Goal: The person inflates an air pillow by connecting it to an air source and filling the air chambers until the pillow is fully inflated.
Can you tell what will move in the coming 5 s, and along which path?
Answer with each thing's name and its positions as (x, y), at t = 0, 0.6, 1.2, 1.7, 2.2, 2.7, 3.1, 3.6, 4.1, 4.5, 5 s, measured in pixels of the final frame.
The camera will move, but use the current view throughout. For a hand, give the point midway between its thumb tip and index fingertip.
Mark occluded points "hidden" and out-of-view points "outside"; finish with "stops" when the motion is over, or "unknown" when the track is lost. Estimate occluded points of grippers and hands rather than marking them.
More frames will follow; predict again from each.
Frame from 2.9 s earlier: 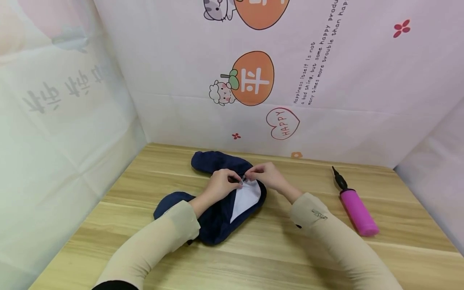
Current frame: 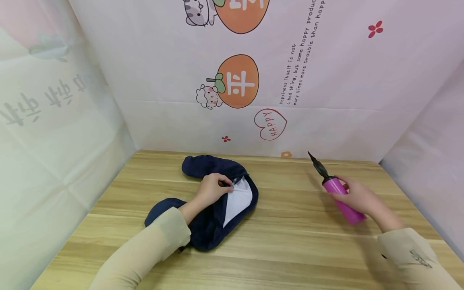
pink hand pump with black nozzle: (339, 193) (318, 193) (293, 197) (286, 195) (284, 191) (283, 187) (279, 178) (276, 177) (280, 182) stops
right hand: (338, 185) (315, 186) (297, 197) (288, 196) (286, 193) (286, 186) (281, 178) (277, 178) (283, 182) stops

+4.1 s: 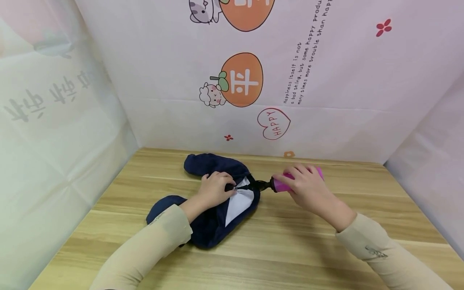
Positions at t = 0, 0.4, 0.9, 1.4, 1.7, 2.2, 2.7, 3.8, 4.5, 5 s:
navy U-shaped inflatable neck pillow: (217, 212) (216, 211) (216, 211) (216, 212) (216, 212) (214, 211) (214, 211) (215, 200) stops
left hand: (241, 189) (240, 190) (240, 189) (241, 191) (241, 190) (238, 190) (239, 187) (259, 179) (253, 184) (247, 176)

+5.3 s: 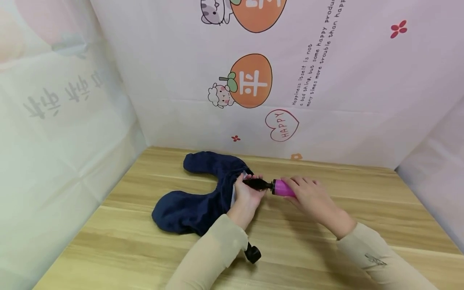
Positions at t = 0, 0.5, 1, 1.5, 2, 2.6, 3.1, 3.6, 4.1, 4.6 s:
navy U-shaped inflatable neck pillow: (220, 199) (218, 200) (215, 199) (216, 199) (214, 200) (214, 200) (210, 200) stops
pink hand pump with black nozzle: (285, 188) (289, 192) (306, 195) (282, 192) (308, 192) (276, 190) (301, 189) (274, 187) (299, 189) (270, 188)
left hand: (250, 175) (246, 176) (244, 175) (244, 176) (240, 176) (241, 177) (236, 175) (240, 176) (233, 175) (237, 176)
right hand: (288, 188) (293, 192) (307, 195) (285, 192) (311, 193) (283, 191) (305, 190) (281, 188) (302, 191) (276, 189)

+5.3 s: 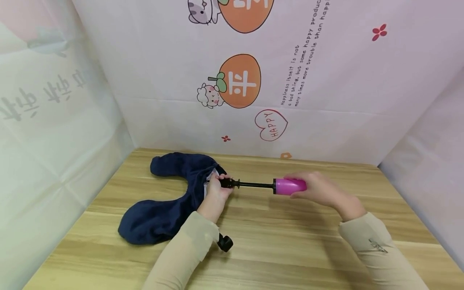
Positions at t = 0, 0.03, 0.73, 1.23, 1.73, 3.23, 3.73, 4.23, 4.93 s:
pink hand pump with black nozzle: (287, 187) (286, 187) (260, 187) (285, 189) (261, 189) (262, 190) (286, 189) (256, 189) (283, 190)
right hand: (291, 188) (290, 188) (264, 188) (288, 189) (267, 190) (266, 190) (286, 191) (262, 189) (286, 192)

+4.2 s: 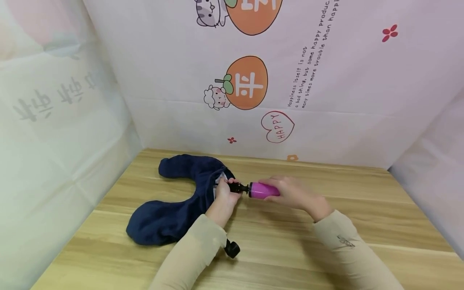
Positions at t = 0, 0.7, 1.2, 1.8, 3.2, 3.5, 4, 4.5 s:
pink hand pump with black nozzle: (262, 191) (290, 193) (265, 191) (292, 191) (271, 194) (264, 192) (285, 188) (265, 192)
right hand: (268, 191) (293, 194) (270, 192) (294, 192) (280, 193) (273, 190) (293, 189) (275, 193)

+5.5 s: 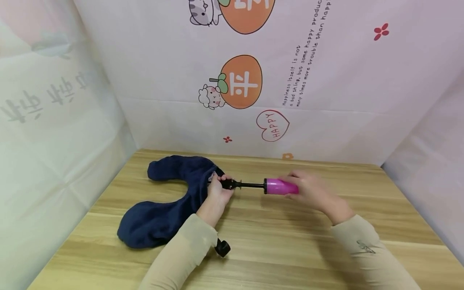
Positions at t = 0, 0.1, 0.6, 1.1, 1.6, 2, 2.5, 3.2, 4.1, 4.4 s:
pink hand pump with black nozzle: (278, 187) (265, 188) (268, 188) (284, 188) (257, 189) (281, 186) (261, 188) (282, 188) (257, 181) (255, 172)
right hand: (286, 188) (275, 189) (276, 190) (292, 190) (266, 190) (287, 188) (271, 189) (295, 179) (283, 176) (276, 168)

